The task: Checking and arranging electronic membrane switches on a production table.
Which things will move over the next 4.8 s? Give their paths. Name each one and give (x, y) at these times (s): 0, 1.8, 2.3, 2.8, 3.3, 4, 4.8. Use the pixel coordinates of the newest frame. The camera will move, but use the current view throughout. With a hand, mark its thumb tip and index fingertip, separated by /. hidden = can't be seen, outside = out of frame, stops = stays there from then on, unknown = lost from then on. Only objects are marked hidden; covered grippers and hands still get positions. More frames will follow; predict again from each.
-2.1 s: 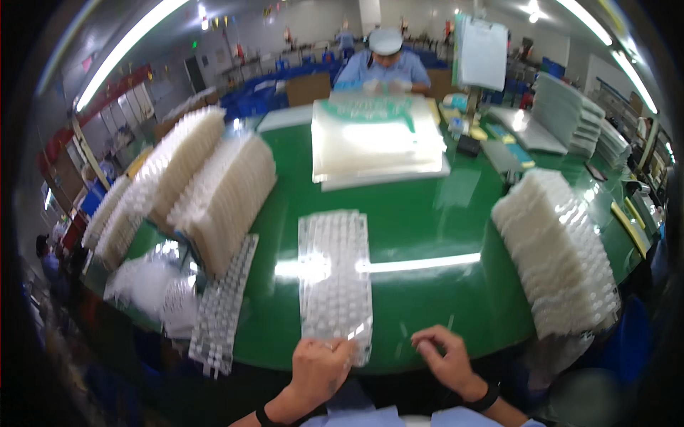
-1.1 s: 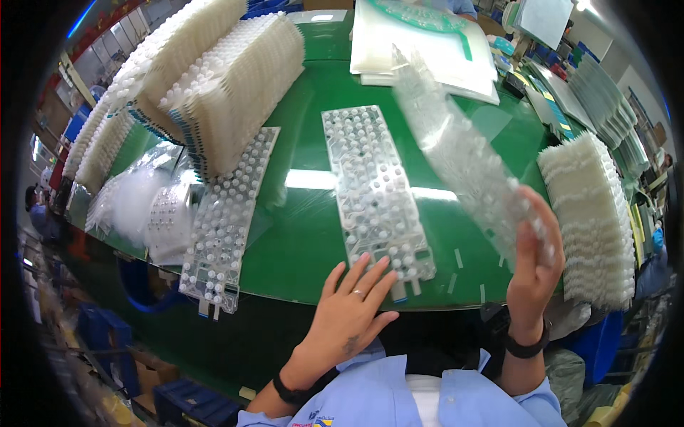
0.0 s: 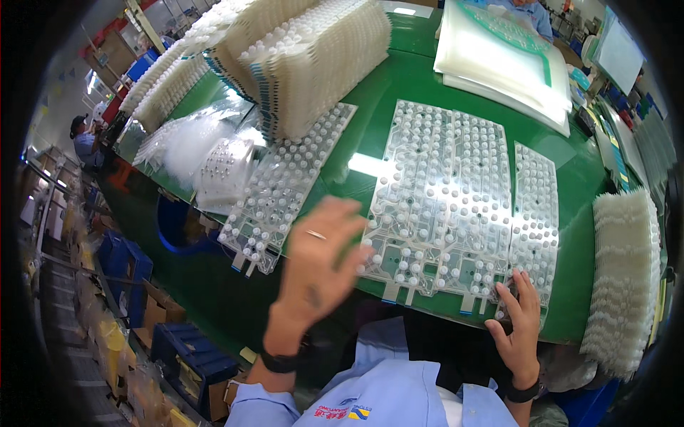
clear keyboard membrane with white domes: (534, 230) (529, 252) (529, 252) (528, 251) (524, 254) (526, 255) (531, 259)
small transparent sticker backing film: hidden (484, 373) (505, 362) (502, 358) (497, 358) (498, 359) (510, 354)
left hand: (363, 255)/(361, 224) (470, 376)/(469, 364) (489, 364)/(490, 355) (483, 357)/(478, 344) (475, 361)/(472, 346) (476, 361)/(473, 347) (495, 352)/(483, 339)
right hand: (490, 319)/(501, 288) (495, 377)/(503, 367) (510, 367)/(520, 359) (546, 315)/(547, 312) (542, 312)/(543, 311) (541, 312)/(542, 310) (525, 350)/(541, 328)

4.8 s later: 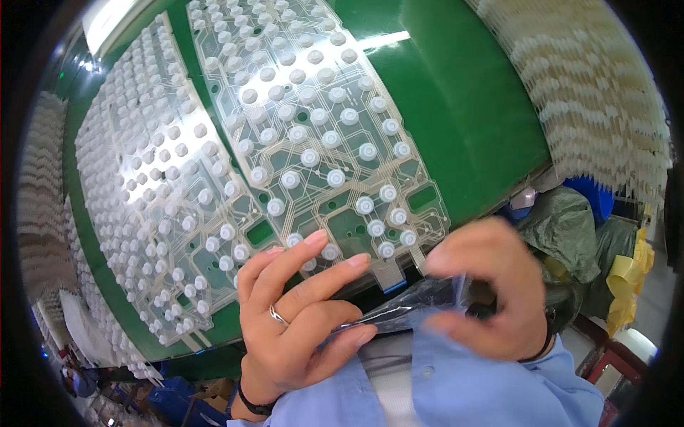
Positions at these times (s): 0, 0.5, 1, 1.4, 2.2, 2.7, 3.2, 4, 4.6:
clear keyboard membrane with white domes: (310, 133) (316, 128) (318, 131) (313, 133) (314, 131) (320, 75) stops
clear keyboard membrane with white domes: (180, 171) (180, 171) (180, 171) (180, 171) (180, 171) (180, 171) (180, 171) (202, 172) (202, 174)
small transparent sticker backing film: (411, 305) (409, 305) (433, 294) (429, 292) (431, 292) (430, 317) (354, 361) (331, 333) (324, 337)
left hand: (374, 329)/(340, 317) (376, 324)/(352, 330) (407, 319)/(383, 312) (405, 320)/(381, 312) (403, 318)/(379, 311) (407, 345)/(379, 336) (369, 364)/(332, 353) (313, 355)/(276, 355) (314, 354)/(274, 364)
right hand: (428, 302)/(436, 256) (459, 330)/(466, 326) (455, 216)/(452, 211) (448, 216)/(446, 209) (446, 223)/(443, 207) (450, 242)/(452, 201) (369, 363)/(360, 358) (334, 216)/(330, 209) (316, 212)/(313, 206)

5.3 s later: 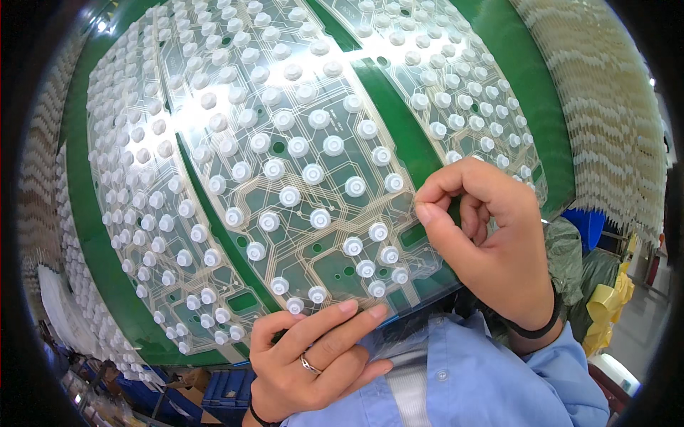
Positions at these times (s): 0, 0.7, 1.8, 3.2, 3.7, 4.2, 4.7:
clear keyboard membrane with white domes: (454, 85) (454, 85) (454, 85) (454, 85) (454, 85) (460, 100) (491, 18)
clear keyboard membrane with white domes: (294, 144) (305, 168) (308, 160) (306, 166) (306, 167) (283, 151) (300, 113)
small transparent sticker backing film: (398, 337) (382, 373) (434, 321) (419, 312) (418, 314) (416, 325) hidden
left hand: (384, 363)/(342, 368) (400, 375)/(365, 365) (395, 342)/(385, 345) (391, 328)/(377, 334) (389, 330)/(375, 336) (377, 340)/(364, 346) (400, 331)/(392, 329)
right hand: (429, 213)/(428, 206) (413, 380)/(405, 353) (464, 252)/(461, 243) (445, 253)/(446, 241) (435, 243)/(450, 227) (485, 249)/(507, 172) (574, 223)/(575, 192)

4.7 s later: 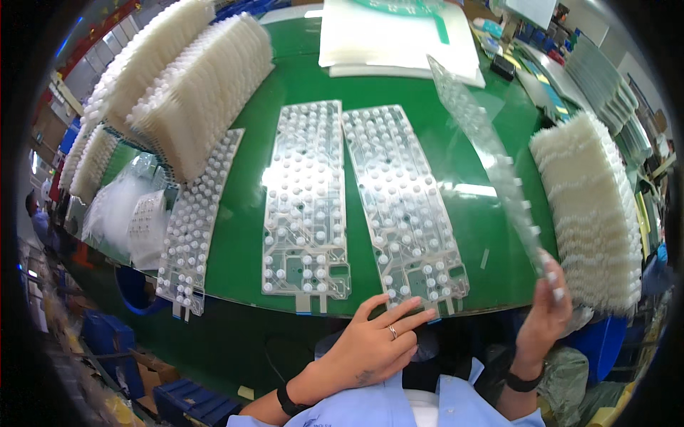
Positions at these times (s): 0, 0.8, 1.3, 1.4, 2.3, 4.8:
clear keyboard membrane with white domes: (497, 171) (405, 199) (432, 192) (479, 193) (531, 210) (530, 214)
transparent film with small stickers: hidden hidden hidden hidden (148, 223) (428, 263)
left hand: (409, 351)/(405, 347) (377, 365)/(378, 354) (112, 226)/(107, 220) (128, 218)/(120, 211) (155, 247)/(145, 222) outside
right hand: (536, 283)/(534, 261) (441, 315)/(439, 274) (432, 290)/(426, 259) (464, 283)/(462, 254) (511, 284)/(517, 259) (443, 287)/(442, 274)

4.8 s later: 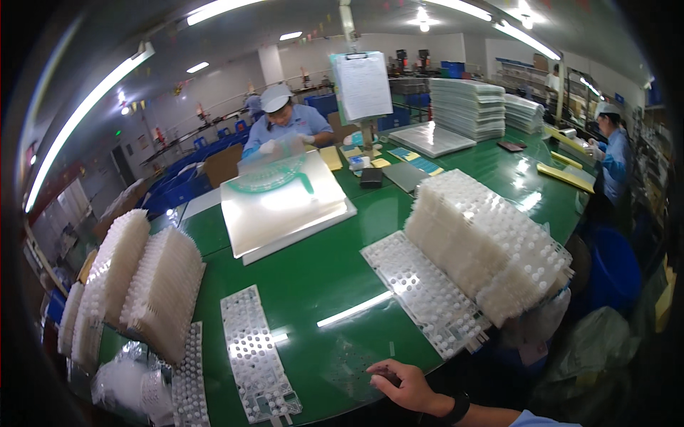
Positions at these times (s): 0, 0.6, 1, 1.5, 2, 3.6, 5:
clear keyboard membrane with white domes: (255, 355) (280, 346) (305, 341) (304, 340) (300, 345) (300, 345) (312, 355)
transparent film with small stickers: (355, 368) (365, 366) (380, 363) (385, 393) outside outside (381, 425)
left hand: outside (315, 403)/(289, 379) (338, 398)/(313, 379) (319, 403)/(309, 381) (342, 413)/(343, 400) outside outside
right hand: (375, 379)/(372, 370) (384, 370)/(378, 364) (398, 365)/(391, 360) (404, 390)/(394, 385) (387, 418)/(379, 396) (391, 387)/(388, 383) (374, 384)/(372, 380)

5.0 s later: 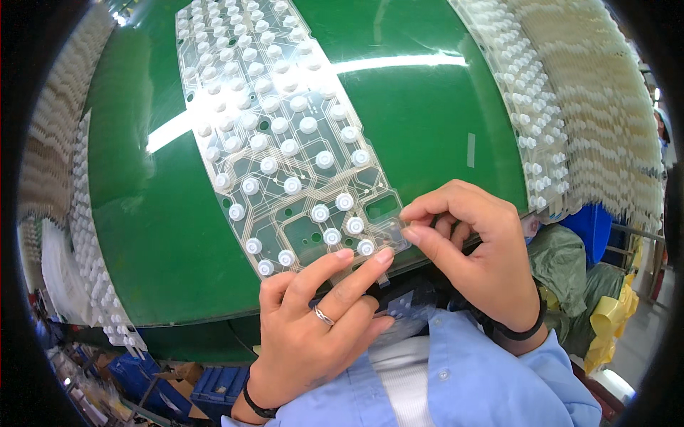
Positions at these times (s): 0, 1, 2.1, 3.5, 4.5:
clear keyboard membrane with white domes: (280, 133) (278, 132) (284, 132) (281, 130) (508, 83)
transparent film with small stickers: (404, 310) (397, 331) (392, 319) (388, 324) (407, 334)
left hand: (384, 322)/(362, 313) (352, 339)/(329, 340) (368, 340)/(339, 337) (367, 344)/(336, 344) (361, 343)/(348, 327)
right hand: (416, 228)/(414, 218) (429, 329)/(434, 306) (414, 198)/(414, 189) (418, 199)/(418, 164) (563, 184)/(566, 158)

